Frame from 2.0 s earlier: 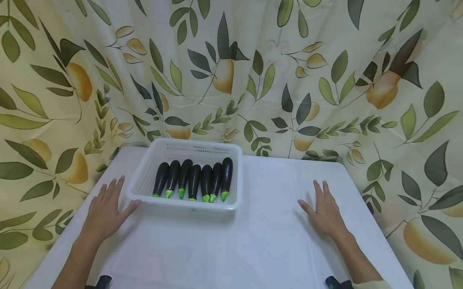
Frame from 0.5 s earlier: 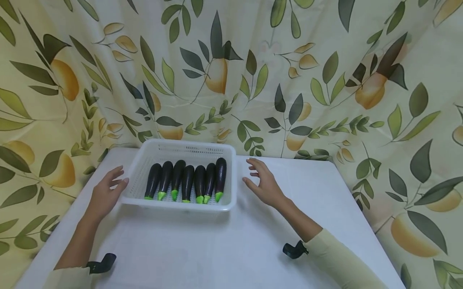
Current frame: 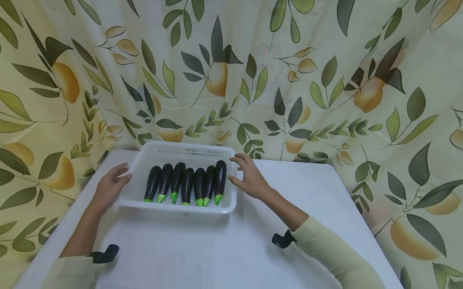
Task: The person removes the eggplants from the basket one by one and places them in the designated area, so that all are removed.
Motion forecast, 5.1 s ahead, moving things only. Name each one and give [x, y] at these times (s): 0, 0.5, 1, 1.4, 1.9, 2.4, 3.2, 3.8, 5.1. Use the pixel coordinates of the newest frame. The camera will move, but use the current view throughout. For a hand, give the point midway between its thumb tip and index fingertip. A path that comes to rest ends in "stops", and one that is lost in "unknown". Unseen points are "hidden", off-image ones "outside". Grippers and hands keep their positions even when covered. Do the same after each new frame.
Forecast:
dark purple eggplant: [210, 184] [210, 184] [210, 184] [210, 184] [210, 184] [210, 184] [205, 187] [195, 184] [173, 176]
dark purple eggplant: [220, 181] [220, 181] [220, 181] [220, 184] [221, 186] [222, 186] [213, 187] [205, 187] [183, 178]
left hand: [138, 167] [144, 165] [147, 160] stops
right hand: [237, 168] [227, 165] [223, 165] [225, 169] [227, 171] [227, 173] [220, 180] [210, 175] [193, 175]

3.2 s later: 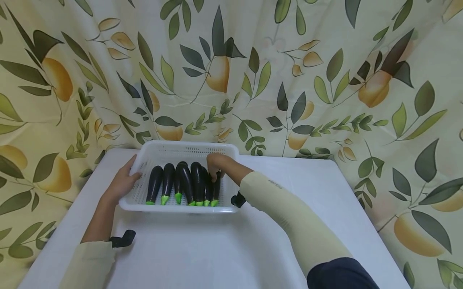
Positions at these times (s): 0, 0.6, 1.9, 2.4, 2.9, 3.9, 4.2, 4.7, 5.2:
dark purple eggplant: [208, 186] [197, 183] [174, 175] [176, 176] [175, 177] [176, 175] [180, 171] [185, 168] [195, 160]
dark purple eggplant: [216, 187] [207, 187] [185, 179] [191, 182] stops
right hand: [222, 178] [212, 174] [195, 173] [193, 166] [183, 166] [183, 166] [184, 161] [189, 152] [201, 144]

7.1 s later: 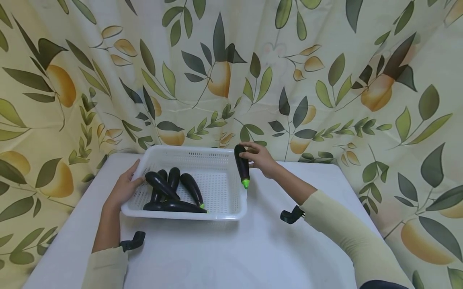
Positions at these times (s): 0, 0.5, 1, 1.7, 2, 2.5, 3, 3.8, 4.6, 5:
dark purple eggplant: [242, 165] [254, 168] [256, 175] [254, 179] [254, 180] [253, 181] [252, 182] [255, 180] [251, 181] [250, 178]
right hand: [248, 150] [261, 154] [263, 163] [260, 167] [259, 168] [258, 167] [257, 168] [261, 167] [260, 166] [262, 159]

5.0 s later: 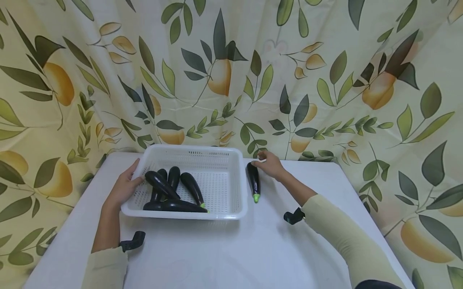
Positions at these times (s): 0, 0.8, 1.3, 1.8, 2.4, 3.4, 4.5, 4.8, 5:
right hand: [263, 158] [249, 145] [227, 151] [213, 154] [207, 154] [198, 171] [197, 183] stops

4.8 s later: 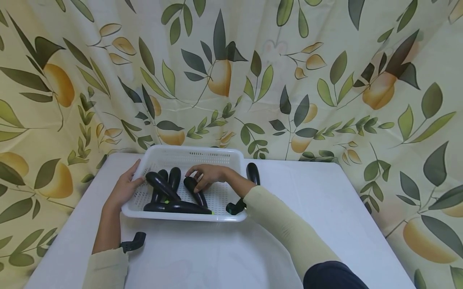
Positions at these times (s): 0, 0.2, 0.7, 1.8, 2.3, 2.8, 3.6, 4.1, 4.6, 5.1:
dark purple eggplant: [195, 192] [196, 192] [196, 191] [203, 178] [212, 176] [219, 171] [235, 169] [251, 167] [263, 172] [268, 177]
right hand: [199, 184] [198, 183] [198, 183] [206, 169] [215, 163] [224, 157] [241, 153] [259, 151] [273, 158] [277, 164]

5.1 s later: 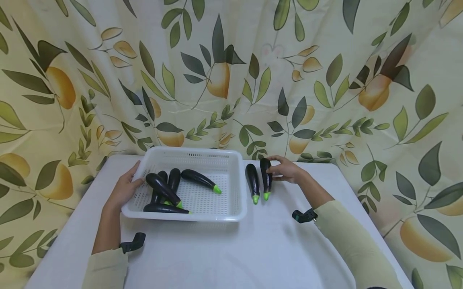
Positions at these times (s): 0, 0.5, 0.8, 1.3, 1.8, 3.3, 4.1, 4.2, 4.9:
right hand: [275, 165] [273, 168] [272, 168] [271, 168] [271, 169] [268, 153] [245, 151] [243, 151] [226, 155]

